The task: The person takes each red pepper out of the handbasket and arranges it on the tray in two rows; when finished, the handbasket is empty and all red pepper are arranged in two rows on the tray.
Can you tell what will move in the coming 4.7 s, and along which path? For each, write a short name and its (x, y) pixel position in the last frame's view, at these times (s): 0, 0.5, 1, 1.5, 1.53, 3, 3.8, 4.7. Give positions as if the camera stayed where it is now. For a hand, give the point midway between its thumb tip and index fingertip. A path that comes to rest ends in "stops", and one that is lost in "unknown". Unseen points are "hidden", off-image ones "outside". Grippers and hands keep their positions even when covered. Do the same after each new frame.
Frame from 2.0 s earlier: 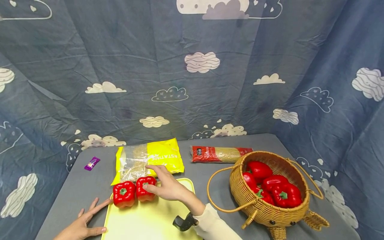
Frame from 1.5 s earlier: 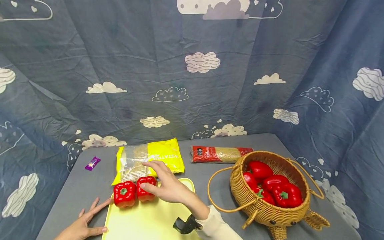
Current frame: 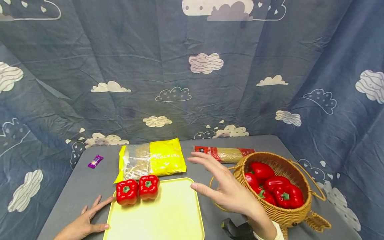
red bell pepper: (289, 197) (289, 197) (289, 197) (289, 197) (289, 197) (289, 197) (286, 194) (283, 186)
right hand: (194, 171) (226, 171) (254, 173) (271, 175) (272, 175) (276, 189) (277, 190) (274, 182)

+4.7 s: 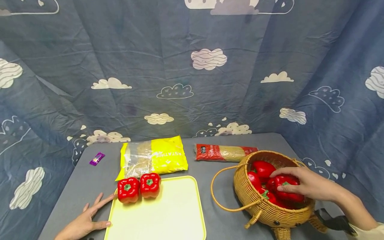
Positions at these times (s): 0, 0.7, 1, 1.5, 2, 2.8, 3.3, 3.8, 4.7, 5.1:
red bell pepper: (288, 187) (284, 183) (283, 182) (277, 179) (272, 177) (245, 173) (229, 174) (213, 178) (197, 178) (188, 178)
right hand: (277, 182) (273, 175) (272, 175) (266, 170) (262, 168) (240, 166) (224, 168) (210, 172) (193, 180) (185, 177)

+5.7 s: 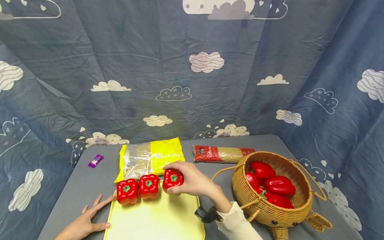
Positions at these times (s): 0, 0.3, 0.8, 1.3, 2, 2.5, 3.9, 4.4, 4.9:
right hand: (172, 178) (171, 176) (170, 177) (169, 177) (169, 180) (168, 180) (172, 178) (180, 177) (192, 177)

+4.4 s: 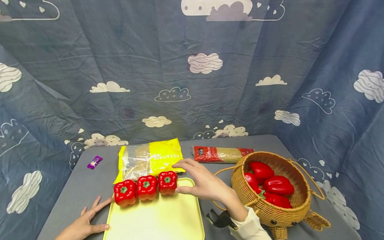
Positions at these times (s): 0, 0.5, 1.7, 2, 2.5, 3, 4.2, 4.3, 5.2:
right hand: (179, 178) (191, 177) (248, 171) (255, 173) (255, 174) (255, 178) (261, 188) (262, 190) (265, 192)

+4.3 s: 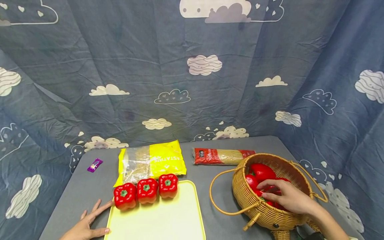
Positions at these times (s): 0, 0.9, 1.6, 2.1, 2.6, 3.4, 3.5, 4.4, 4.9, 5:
red bell pepper: (263, 196) (264, 196) (266, 190) (269, 180) (268, 174) (249, 162) (244, 162) (204, 172) (194, 177) (193, 178)
right hand: (263, 192) (267, 195) (273, 182) (273, 166) (272, 161) (252, 152) (248, 152) (206, 162) (197, 167) (197, 167)

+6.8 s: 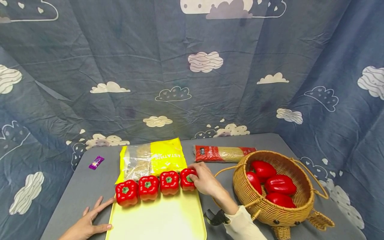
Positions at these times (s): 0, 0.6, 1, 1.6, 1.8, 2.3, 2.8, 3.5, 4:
right hand: (195, 170) (194, 172) (194, 173) (194, 172) (194, 171) (194, 169) (201, 165) (228, 167) (259, 166)

